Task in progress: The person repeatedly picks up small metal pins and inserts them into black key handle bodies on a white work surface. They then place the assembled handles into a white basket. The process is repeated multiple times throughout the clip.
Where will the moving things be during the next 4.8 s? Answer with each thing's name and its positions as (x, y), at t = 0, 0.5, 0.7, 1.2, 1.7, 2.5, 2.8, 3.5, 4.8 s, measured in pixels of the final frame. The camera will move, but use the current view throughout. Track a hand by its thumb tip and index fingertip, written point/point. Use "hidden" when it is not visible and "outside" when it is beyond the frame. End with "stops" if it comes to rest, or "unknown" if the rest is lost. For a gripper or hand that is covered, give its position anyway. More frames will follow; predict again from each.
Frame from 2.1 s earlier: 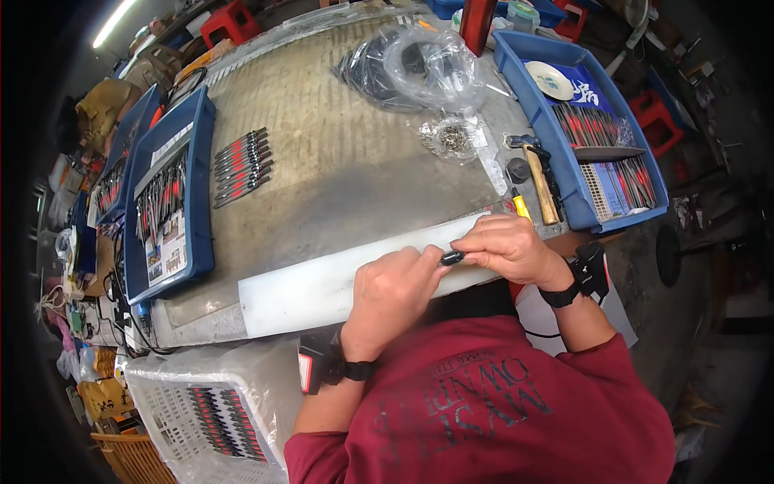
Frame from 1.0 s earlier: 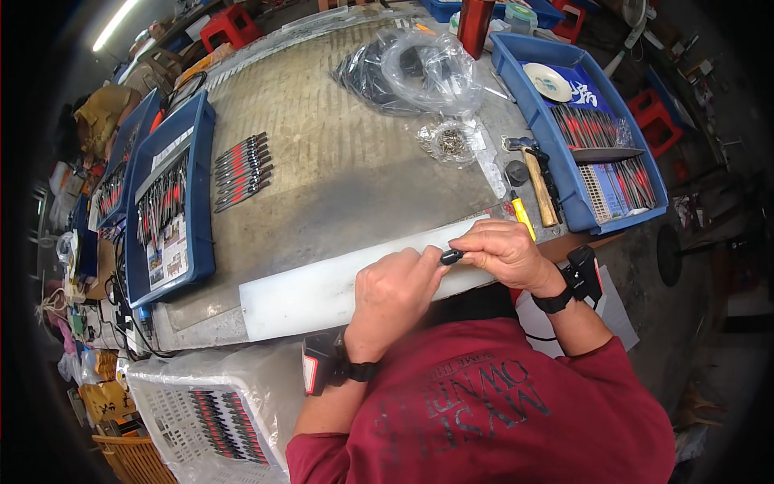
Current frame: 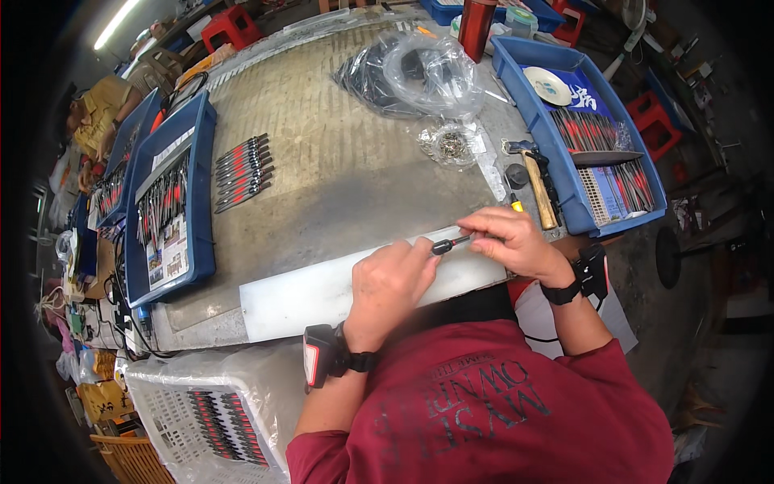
small metal pin: hidden hidden hidden hidden hidden (465, 195) (463, 195) (447, 236) (441, 241)
right hand: (471, 242)/(462, 222) (479, 156)/(477, 150) (469, 153)/(467, 152) (465, 154)/(464, 156) (465, 151)/(466, 148) (469, 193)/(471, 193) (469, 196)/(472, 195) (455, 232)/(459, 228) (446, 238)/(452, 235)

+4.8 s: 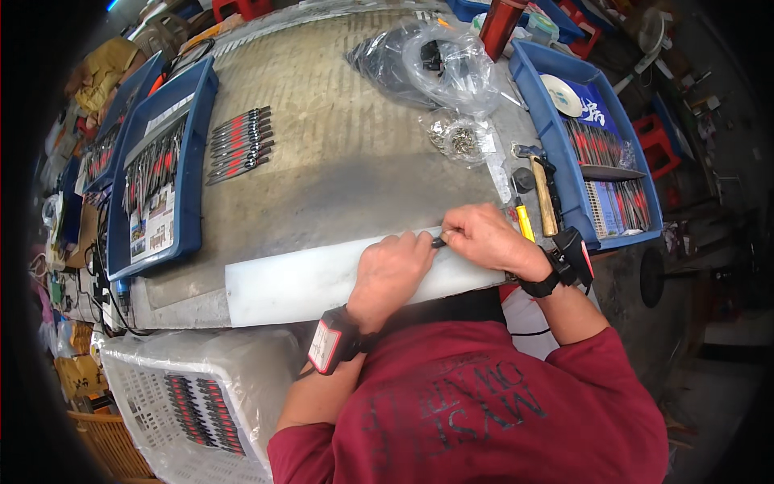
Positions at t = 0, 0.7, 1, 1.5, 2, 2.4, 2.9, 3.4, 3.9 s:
small metal pin: hidden hidden hidden hidden (472, 150) (461, 211) (448, 236) (445, 237) hidden
right hand: (447, 235)/(453, 232) (475, 152)/(476, 148) (472, 153)/(473, 150) (474, 151)/(475, 155) (477, 152)/(478, 151) (465, 206)/(470, 209) (454, 238)/(458, 233) (450, 239)/(455, 235) (453, 235)/(461, 228)

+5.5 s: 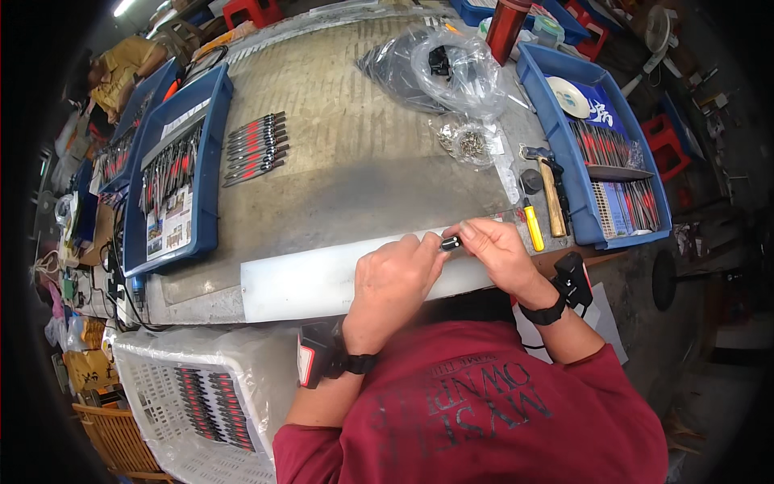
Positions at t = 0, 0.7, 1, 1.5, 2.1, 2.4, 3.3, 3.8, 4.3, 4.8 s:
red and metal tool with black end piece: (449, 244) (446, 244) (442, 246) (446, 247) (440, 235) (332, 177) (267, 177) (254, 182) stops
left hand: (442, 256)/(430, 251) (438, 257)/(427, 250) (435, 259)/(429, 246) (444, 255)/(430, 251) (437, 246)/(423, 242) (333, 194)/(324, 183) (265, 185)/(265, 178) (256, 180)/(258, 169) (182, 182)/(183, 180) (204, 211)/(199, 214)
right hand: (458, 232)/(446, 238) (452, 231)/(443, 234) (447, 238)/(441, 239) (454, 237)/(453, 244) (451, 226)/(450, 224) (466, 234)/(460, 219) (463, 244)/(458, 238) stops

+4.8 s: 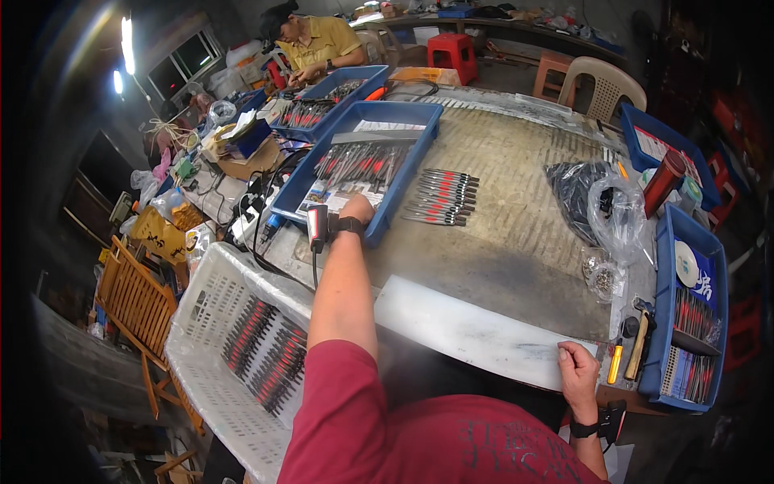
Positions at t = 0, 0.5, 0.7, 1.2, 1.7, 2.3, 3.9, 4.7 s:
slotted metal blade with red band: hidden (375, 195) (369, 167) (530, 221) (562, 304) (559, 339) (543, 328) (540, 332)
left hand: (370, 212)/(363, 210) (364, 203)/(362, 204) (369, 177)/(368, 177) (536, 212)/(532, 218) (565, 311)/(567, 300) (549, 333)/(569, 330) (541, 331)/(547, 320) (540, 335)/(548, 324)
right hand: (563, 351)/(563, 346) (562, 353)/(561, 348) (562, 352)/(560, 347) (570, 345)/(565, 343) (558, 341)/(553, 350) (617, 347)/(610, 343) (678, 372)/(680, 371) (688, 369)/(691, 367)

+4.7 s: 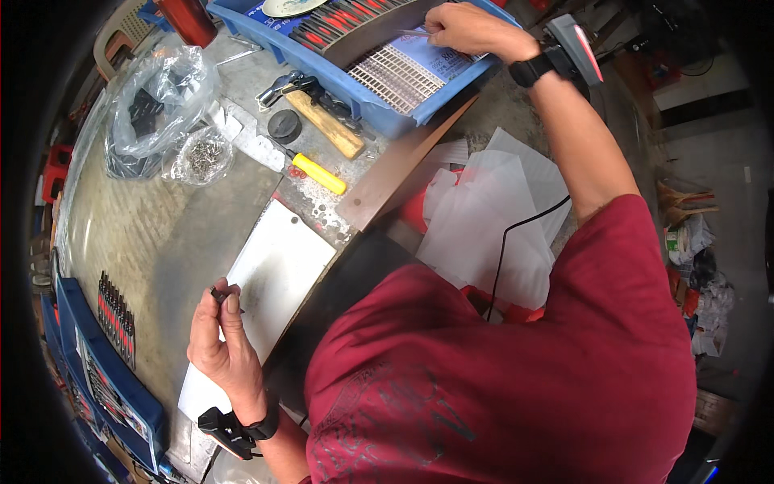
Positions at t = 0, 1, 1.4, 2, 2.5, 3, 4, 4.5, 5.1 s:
slotted metal blade with red band: (223, 298) (261, 282) (262, 288) (258, 286) (262, 284) (263, 285) (245, 293) (247, 290) (261, 305)
second metal blade with red band: (420, 33) (291, 288) (292, 311) (289, 309) (293, 307) (294, 310) (269, 308) stops
left hand: (227, 298)/(216, 282) (262, 296)/(263, 280) (257, 298)/(267, 290) (258, 295)/(266, 286) (261, 290)/(273, 286) (260, 290)/(271, 290) (232, 284)/(245, 285) (233, 282)/(247, 289) (272, 307)/(268, 315)
right hand: (435, 41)/(437, 36) (289, 299)/(287, 289) (289, 300)/(285, 294) (282, 298)/(281, 299) (284, 296)/(285, 296) (285, 297)/(286, 296) (248, 298)/(253, 298) (251, 294)/(256, 294) (253, 301)/(255, 290)

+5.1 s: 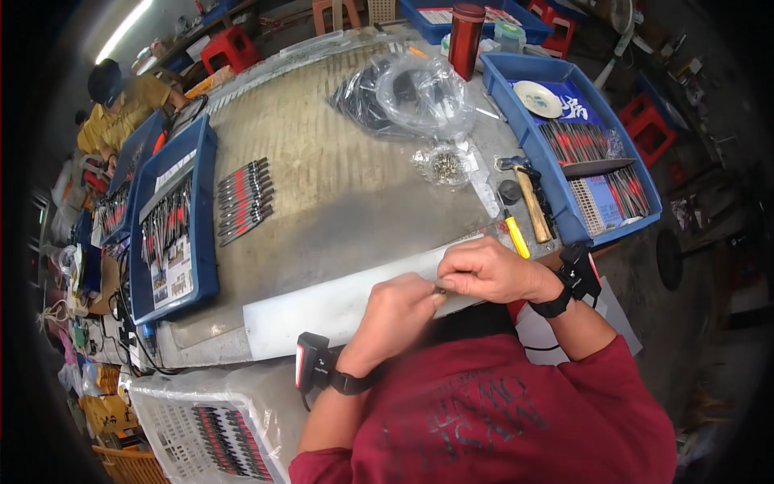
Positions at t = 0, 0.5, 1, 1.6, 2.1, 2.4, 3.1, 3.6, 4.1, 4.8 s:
slotted metal blade with red band: (438, 290) (433, 263) (417, 253) (416, 266) (426, 257) (434, 240) (430, 246) (427, 250) (412, 271) (426, 273)
second metal blade with red band: (440, 292) (435, 264) (419, 254) (418, 269) (428, 259) (436, 241) (432, 246) (428, 251) (413, 273) (427, 274)
black plastic end piece: hidden hidden hidden (403, 117) hidden hidden hidden (453, 187) (453, 248) (455, 263)
left hand: (440, 297)/(429, 300) (433, 272)/(429, 261) (413, 265)/(408, 257) (411, 274)/(404, 270) (426, 270)/(416, 265) (430, 257)/(421, 255) (428, 250)/(421, 250) (423, 263)/(415, 260) (414, 277)/(406, 266) (423, 285)/(413, 275)
right hand: (444, 283)/(445, 277) (440, 251)/(447, 257) (437, 212)/(447, 216) (402, 123)/(400, 116) (412, 118)/(413, 115) (430, 100)/(432, 97) (452, 93)/(445, 85) (462, 196)/(449, 177) (449, 256)/(440, 241) (456, 272)/(443, 254)

